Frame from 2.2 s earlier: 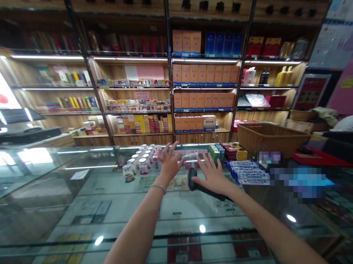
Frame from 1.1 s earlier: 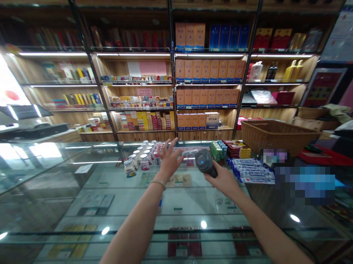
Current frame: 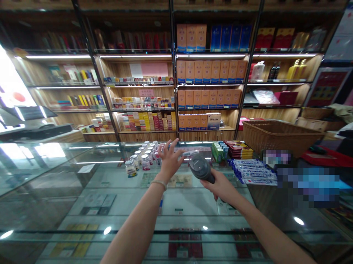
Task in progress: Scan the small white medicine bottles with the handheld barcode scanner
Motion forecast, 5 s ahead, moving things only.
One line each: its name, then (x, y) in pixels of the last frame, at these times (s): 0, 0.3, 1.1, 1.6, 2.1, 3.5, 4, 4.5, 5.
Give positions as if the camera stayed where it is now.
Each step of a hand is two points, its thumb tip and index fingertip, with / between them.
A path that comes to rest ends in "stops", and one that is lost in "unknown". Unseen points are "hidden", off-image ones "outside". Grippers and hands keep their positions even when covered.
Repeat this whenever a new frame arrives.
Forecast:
black handheld barcode scanner: (208, 175) (209, 172) (202, 187) (203, 191) stops
small pink and white container: (190, 153) (190, 153) (189, 152) (189, 152) (191, 152) (195, 155) (184, 154) (159, 157) (152, 161)
left hand: (184, 156)/(183, 154) (184, 156)/(183, 154) (183, 156)/(183, 153) (183, 156)/(183, 153) (185, 157)/(185, 154) (193, 157)/(191, 156) (183, 156)/(181, 156) (162, 159)/(160, 160) (154, 163)/(153, 165)
right hand: (201, 181)/(199, 176) (206, 178)/(206, 170) (202, 194)/(202, 183) (201, 172)/(204, 160) (202, 155)/(199, 149) (199, 152)/(199, 152) (189, 150)/(189, 150) (167, 152)/(168, 152) (159, 158)/(160, 156)

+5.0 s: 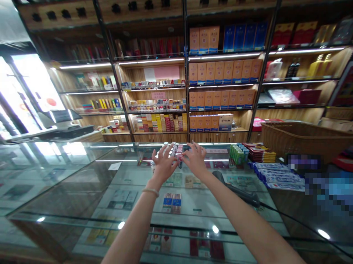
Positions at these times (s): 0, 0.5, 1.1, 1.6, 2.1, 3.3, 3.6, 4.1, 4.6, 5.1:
left hand: (177, 162)/(176, 163) (177, 166)/(177, 166) (176, 165)/(174, 163) (177, 165)/(176, 160) (174, 163)/(175, 159) (175, 163)/(176, 150) (175, 161)/(176, 149) (173, 153)/(172, 143) (186, 151)/(185, 141) (207, 149)/(205, 140)
right hand: (182, 157)/(183, 155) (181, 161)/(181, 160) (182, 163)/(181, 158) (185, 169)/(182, 159) (184, 167)/(181, 158) (184, 167)/(183, 152) (184, 166)/(183, 152) (186, 155)/(188, 139) (202, 148)/(204, 132) (226, 147)/(229, 130)

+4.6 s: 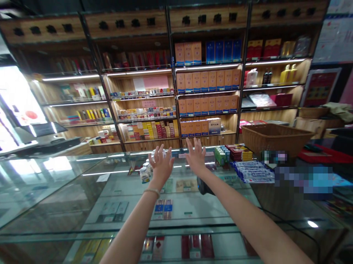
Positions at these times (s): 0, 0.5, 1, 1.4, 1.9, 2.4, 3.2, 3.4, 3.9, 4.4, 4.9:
small green container: (221, 159) (221, 159) (221, 159) (221, 159) (221, 159) (221, 159) (223, 157) (222, 157) (222, 160) (222, 161) (213, 157)
left hand: (172, 157)/(171, 149) (190, 154)/(188, 146) (202, 152)/(200, 143) (211, 149)/(208, 139) (216, 151)/(215, 142) (218, 158)/(218, 147) (219, 159)/(223, 153) (219, 159)/(224, 155) (218, 158)/(220, 156) (219, 158)/(219, 157) (210, 151)/(211, 150)
right hand: (187, 154)/(187, 139) (208, 151)/(209, 136) (222, 148)/(223, 135) (226, 147)/(226, 135) (228, 153)/(226, 144) (227, 157)/(224, 147) (227, 157)/(224, 152) (226, 156)/(225, 154) (225, 156)/(225, 156) (224, 157)/(224, 156) (217, 150)/(216, 150)

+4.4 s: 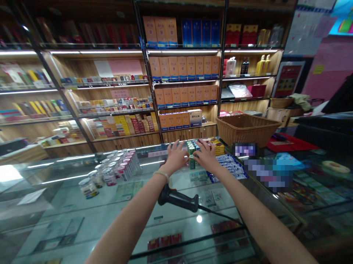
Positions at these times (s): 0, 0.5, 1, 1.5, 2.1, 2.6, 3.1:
small green container: (192, 162) (179, 160) (163, 163) (165, 162) (163, 163) (163, 165) (163, 166)
left hand: (188, 160)/(188, 158) (176, 154)/(177, 152) (159, 161)/(161, 158) (161, 166)/(162, 163) (156, 164)/(158, 166) (154, 164)/(158, 163) (159, 171)/(158, 167)
right hand: (194, 157)/(194, 156) (183, 152)/(183, 151) (168, 160)/(166, 157) (171, 156)/(170, 156) (172, 164)/(170, 156) (172, 165)/(171, 161) (171, 166)/(171, 162)

